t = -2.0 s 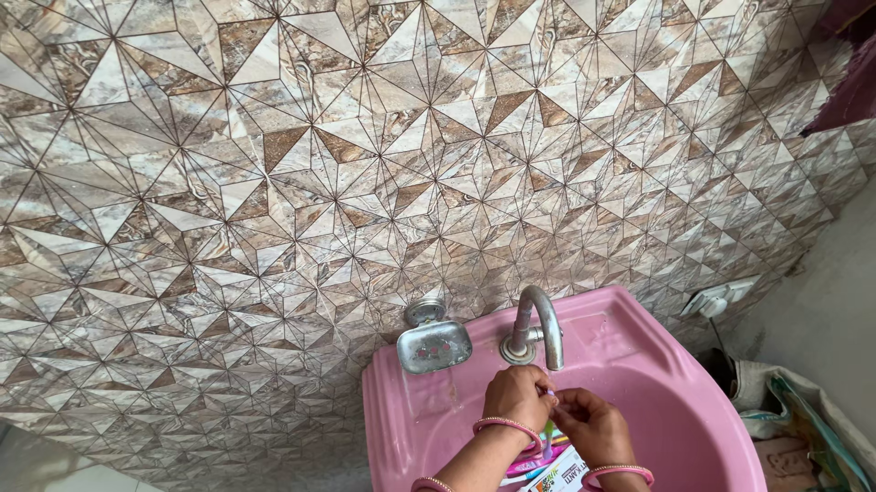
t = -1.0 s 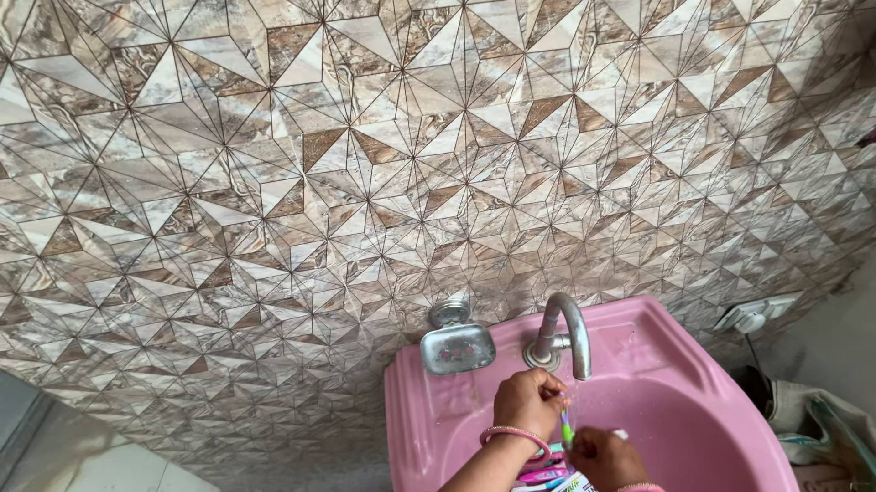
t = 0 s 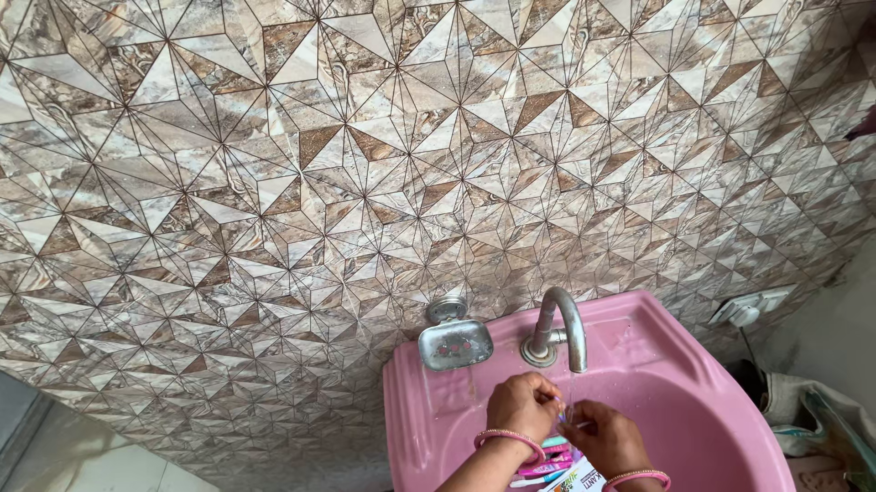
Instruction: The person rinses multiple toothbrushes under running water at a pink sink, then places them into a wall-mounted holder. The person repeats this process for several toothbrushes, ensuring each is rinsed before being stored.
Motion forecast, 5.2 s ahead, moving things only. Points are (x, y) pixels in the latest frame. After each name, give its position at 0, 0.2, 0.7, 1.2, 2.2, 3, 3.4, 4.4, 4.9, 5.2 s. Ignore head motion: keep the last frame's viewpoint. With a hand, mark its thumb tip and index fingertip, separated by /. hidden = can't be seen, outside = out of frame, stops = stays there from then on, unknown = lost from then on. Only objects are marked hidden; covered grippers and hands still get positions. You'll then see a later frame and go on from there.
purple and green toothbrush: (563, 418) (564, 418) (558, 430) (567, 436) (562, 426) (546, 448) (532, 455) stops
left hand: (561, 403)/(557, 398) (562, 409)/(556, 403) (531, 407)/(529, 407) (544, 421)/(543, 419) (528, 440)/(527, 438) (521, 480)/(517, 465) (508, 487)/(501, 485) outside/(508, 487) stops
right hand: (566, 429)/(574, 414) (562, 426)/(570, 413) (583, 450)/(585, 438) (571, 441)/(570, 425) (574, 417)/(574, 424) (582, 421)/(582, 420) (566, 419)/(566, 415) (575, 409)/(574, 416) (577, 405)/(572, 414) (571, 405)/(568, 411)

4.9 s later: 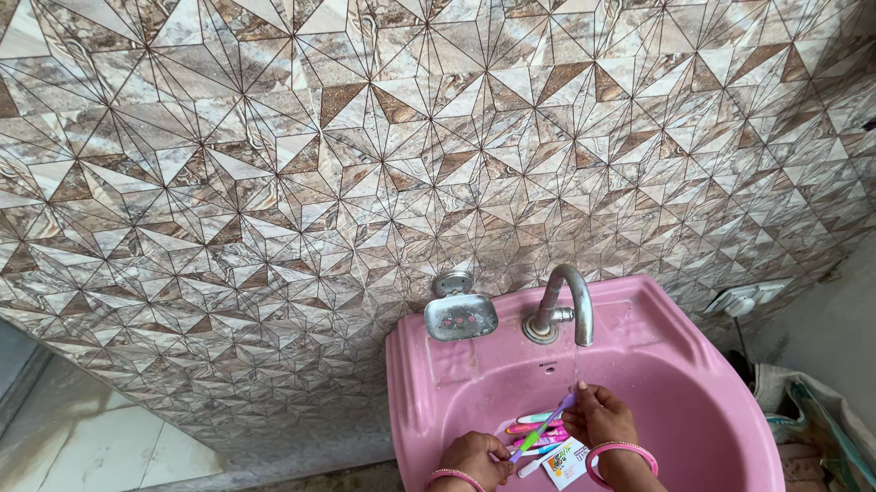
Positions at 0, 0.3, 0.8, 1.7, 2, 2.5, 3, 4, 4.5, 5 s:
purple and green toothbrush: (537, 433) (538, 431) (545, 428) (568, 405) (573, 390) (583, 378) (580, 374) (563, 397) stops
left hand: (511, 468)/(508, 462) (512, 469)/(506, 461) (526, 470)/(518, 461) (577, 397)/(567, 391) (566, 408)/(559, 399) (577, 398)/(570, 388) (571, 393)/(564, 388) (564, 407)/(555, 403) (566, 405)/(558, 401) (573, 397)/(564, 395)
right hand: (578, 385)/(572, 394) (572, 385)/(568, 391) (569, 381)/(572, 385) (584, 371)/(590, 355) (599, 359)/(606, 345) (608, 342)/(616, 328) (605, 336)/(611, 323) (570, 371)/(569, 370) (567, 382)/(567, 371) (572, 374)/(573, 377)

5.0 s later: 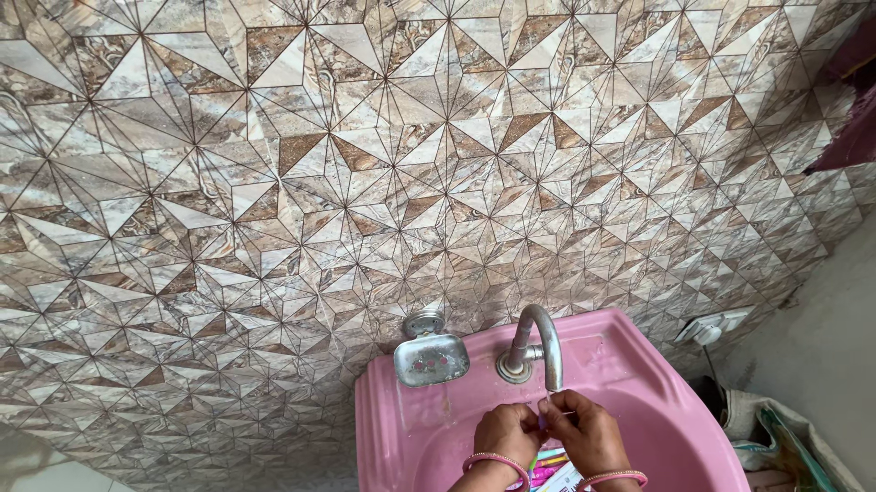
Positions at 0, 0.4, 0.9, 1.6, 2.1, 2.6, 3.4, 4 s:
purple and green toothbrush: (539, 437) (539, 436) (537, 434) (546, 446) (546, 438) (544, 425) (551, 418) (555, 407)
left hand: (546, 431)/(537, 430) (543, 443)/(536, 438) (545, 439)/(537, 434) (545, 458)/(543, 448) (550, 440)/(546, 434) (545, 430)/(540, 427) (555, 430)/(545, 422) (552, 425)/(542, 419)
right hand: (544, 407)/(546, 410) (549, 401)/(553, 407) (547, 409)/(552, 405) (565, 407)/(569, 414) (551, 410)/(553, 414) (542, 418)/(542, 406) (570, 385)/(580, 396) (558, 395)/(562, 396)

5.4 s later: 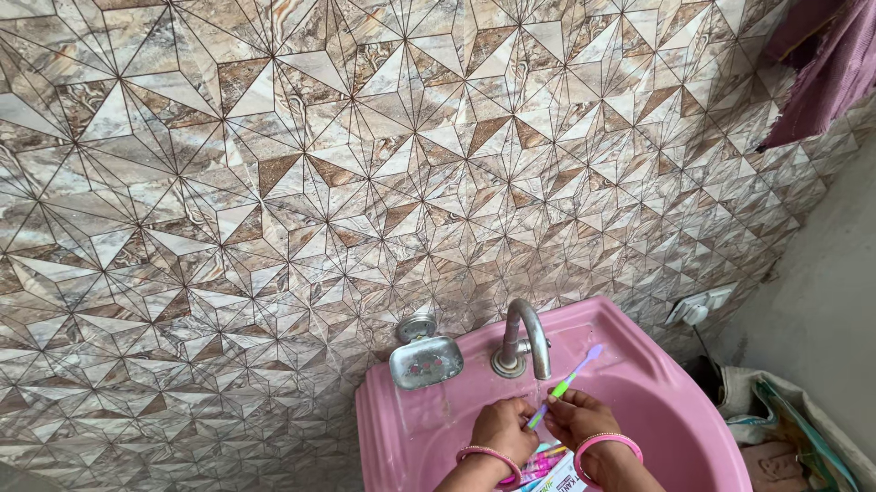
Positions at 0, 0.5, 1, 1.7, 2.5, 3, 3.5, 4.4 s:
purple and green toothbrush: (560, 390) (556, 399) (532, 426) (524, 436) (532, 433) (537, 428) stops
left hand: (531, 434)/(533, 419) (540, 425)/(529, 429) (526, 451)/(519, 447) (525, 454)/(515, 446) (531, 451)/(525, 443) (537, 443)/(530, 438) (534, 438)/(537, 437) (541, 439)/(533, 436)
right hand: (553, 400)/(551, 397) (549, 412)/(545, 410) (533, 415)/(532, 415) (541, 398)/(542, 392) (536, 416)/(538, 415) (540, 400)/(539, 403) (539, 419)/(539, 399) (542, 415)/(542, 402)

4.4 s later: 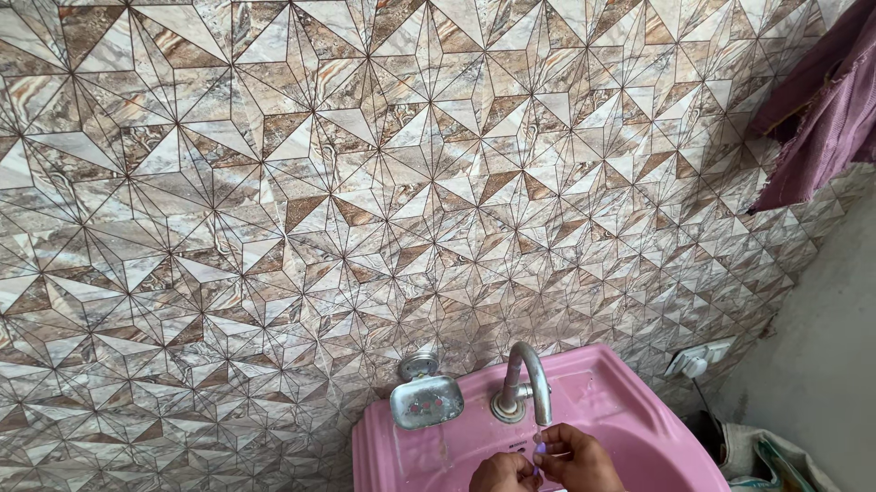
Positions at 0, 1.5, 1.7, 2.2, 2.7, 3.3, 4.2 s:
purple and green toothbrush: (537, 465) (561, 431) (557, 433) (538, 458) (535, 474) (523, 471) (440, 369)
left hand: (539, 482)/(531, 478) (529, 488)/(526, 475) (528, 488)/(524, 476) (532, 475)/(526, 468) outside/(515, 491) (515, 488)/(511, 486) (444, 383)/(445, 359)
right hand: (540, 457)/(540, 443) (565, 421)/(566, 419) (560, 423)/(563, 423) (539, 450)/(542, 447) (544, 441)/(547, 431) (523, 458)/(523, 438) (456, 316)/(464, 263)

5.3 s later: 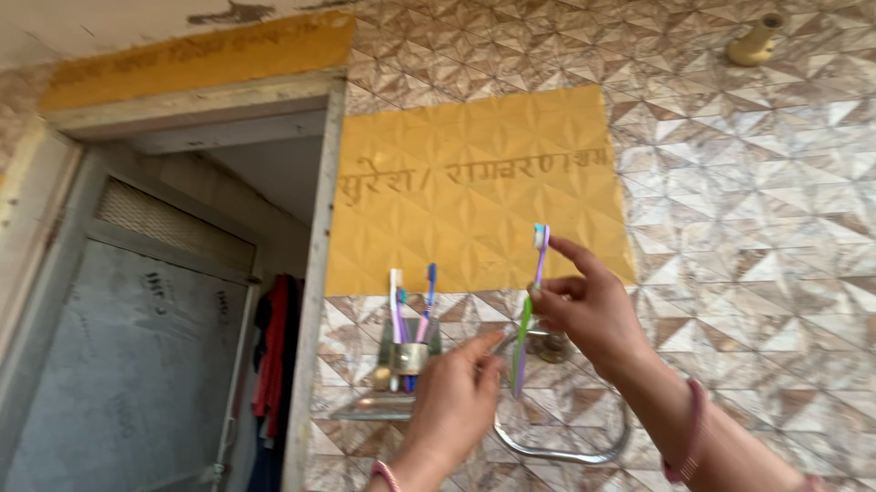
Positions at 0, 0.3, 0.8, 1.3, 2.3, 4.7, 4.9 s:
purple and green toothbrush: (528, 306) (475, 264) (460, 280) (457, 303) (438, 319) hidden hidden
left hand: (497, 367)/(496, 338) (415, 323)/(423, 310) (423, 339)/(423, 319) (420, 338)/(420, 319) (521, 381)/(518, 329) outside outside
right hand: (537, 297)/(549, 245) (483, 258)/(499, 216) (467, 276)/(482, 244) (471, 285)/(486, 262) (553, 338)/(542, 299) outside outside

